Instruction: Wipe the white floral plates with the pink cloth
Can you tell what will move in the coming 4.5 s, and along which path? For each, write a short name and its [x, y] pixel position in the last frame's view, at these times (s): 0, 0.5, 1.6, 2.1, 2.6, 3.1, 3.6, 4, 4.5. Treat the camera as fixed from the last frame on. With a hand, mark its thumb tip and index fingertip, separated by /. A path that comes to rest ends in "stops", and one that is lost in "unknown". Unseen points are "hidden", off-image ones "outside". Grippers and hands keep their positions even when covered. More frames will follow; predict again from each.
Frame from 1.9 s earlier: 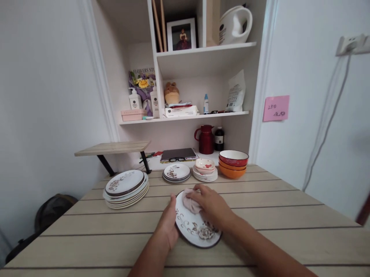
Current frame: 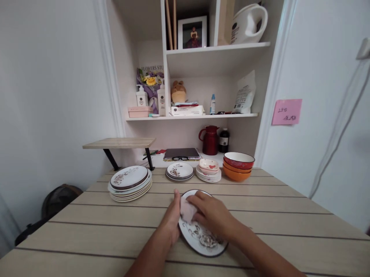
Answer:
pink cloth: [188, 209] [208, 232] [189, 208] [211, 237] [198, 200] [189, 220] [203, 212] [192, 230] [212, 216]
right hand: [197, 215]/[188, 204] [217, 245]/[208, 229] [199, 212]/[188, 201] [221, 244]/[208, 232] [206, 208]/[200, 191] [199, 224]/[192, 211] [214, 227]/[199, 187] [208, 233]/[187, 223] [226, 219]/[212, 212]

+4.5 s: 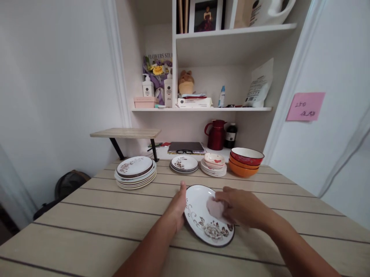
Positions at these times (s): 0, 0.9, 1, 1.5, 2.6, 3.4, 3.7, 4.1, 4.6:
white floral plate with dark rim: [209, 215] [210, 219] [209, 220] [209, 219] [210, 219] [215, 227] [217, 227] [208, 208] [206, 205]
pink cloth: [216, 208] [210, 209] [208, 211] [196, 198] [209, 206] [217, 201] [215, 201] [200, 203] [191, 206]
left hand: [184, 183]/[199, 192] [186, 183]/[201, 193] [186, 183]/[201, 193] [186, 182]/[201, 191] [187, 183]/[200, 194] [192, 184]/[204, 198] [202, 192]/[207, 199] [194, 187]/[196, 186] [181, 184]/[191, 187]
right hand: [229, 211]/[215, 204] [220, 215]/[210, 205] [219, 219]/[209, 211] [207, 203]/[197, 193] [218, 213]/[211, 205] [232, 210]/[224, 204] [227, 207]/[218, 198] [212, 207]/[200, 195] [202, 211]/[186, 198]

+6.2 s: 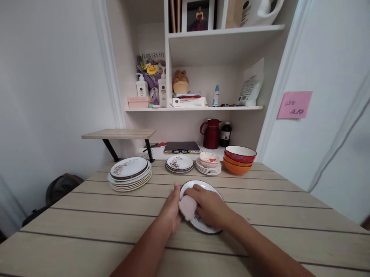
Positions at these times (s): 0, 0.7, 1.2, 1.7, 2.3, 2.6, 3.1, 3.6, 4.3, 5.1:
white floral plate with dark rim: [202, 207] [203, 208] [192, 197] [201, 190] [200, 190] [198, 185] [174, 174] [194, 188] [204, 197] [195, 192]
pink cloth: [187, 207] [225, 190] hidden hidden [222, 204] [222, 204] [199, 187] [208, 180] [222, 167] [206, 182]
left hand: [181, 182]/[191, 188] [186, 186]/[187, 184] [176, 182]/[178, 180] [184, 188]/[181, 173] [181, 208]/[202, 188] [189, 203]/[199, 188] [181, 186]/[174, 176] [193, 198]/[190, 185] [203, 210]/[202, 194] [192, 195]/[190, 184]
right hand: [198, 207]/[188, 200] [227, 197]/[220, 180] [204, 190]/[199, 176] [212, 190]/[208, 181] [216, 170]/[205, 179] [226, 166]/[207, 172] [203, 198]/[200, 199] unknown

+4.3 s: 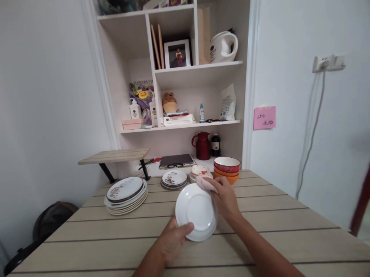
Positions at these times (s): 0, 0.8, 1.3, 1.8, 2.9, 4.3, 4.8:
white floral plate with dark rim: [196, 212] [188, 208] [184, 206] [176, 203] [192, 211] [192, 205] [203, 220]
pink cloth: [206, 183] [195, 198] [195, 194] [195, 196] [196, 188] [224, 180] [179, 213]
left hand: [195, 224]/[195, 209] [186, 212]/[184, 200] [179, 206]/[179, 199] [173, 204]/[173, 198] [190, 220]/[191, 211] [177, 223]/[193, 205] [198, 225]/[198, 212]
right hand: [210, 188]/[203, 178] [203, 204]/[192, 196] [205, 201]/[194, 194] [203, 202]/[192, 195] [205, 196]/[195, 182] [226, 187]/[223, 176] [217, 178]/[212, 178]

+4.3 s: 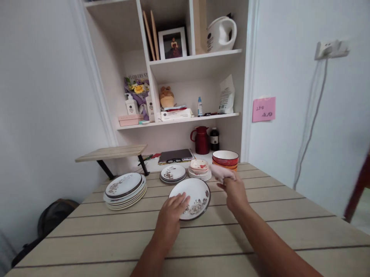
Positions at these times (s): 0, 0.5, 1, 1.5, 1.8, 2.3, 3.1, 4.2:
white floral plate with dark rim: [190, 199] [201, 213] [194, 209] [200, 195] [200, 197] [193, 206] [192, 201] [187, 213]
pink cloth: [221, 173] [177, 207] [166, 203] [141, 214] [147, 207] [191, 202] [193, 199] [185, 194]
left hand: [175, 217]/[191, 199] [196, 217]/[196, 205] [181, 218]/[195, 207] [163, 208]/[166, 187] [167, 214]/[159, 208] [185, 210]/[187, 195] [197, 225]/[208, 213] [190, 213]/[193, 194]
right hand: [224, 180]/[221, 170] [215, 172]/[209, 172] [199, 195]/[190, 198] [203, 197]/[203, 190] [204, 197]/[204, 191] [197, 203]/[192, 198] [202, 191]/[195, 194] [197, 193]/[187, 196]

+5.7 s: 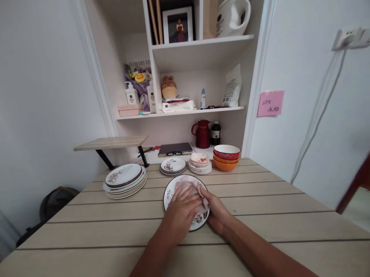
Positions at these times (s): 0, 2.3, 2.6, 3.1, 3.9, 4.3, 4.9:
white floral plate with dark rim: [187, 203] [194, 192] [195, 193] [189, 197] [191, 195] [190, 197] [189, 206]
pink cloth: [191, 195] [197, 203] [200, 201] [197, 204] [200, 202] [189, 190] [184, 186]
left hand: [198, 208]/[207, 201] [147, 183]/[149, 181] [197, 233]/[199, 195] [185, 201]/[186, 191] [195, 213]/[200, 197] [186, 202]/[191, 194] [181, 196]/[184, 184]
right hand: [197, 187]/[189, 191] [203, 185]/[194, 186] [204, 185]/[194, 185] [199, 186]/[190, 189] [203, 187]/[195, 188] [200, 186]/[191, 187] [198, 184]/[186, 188]

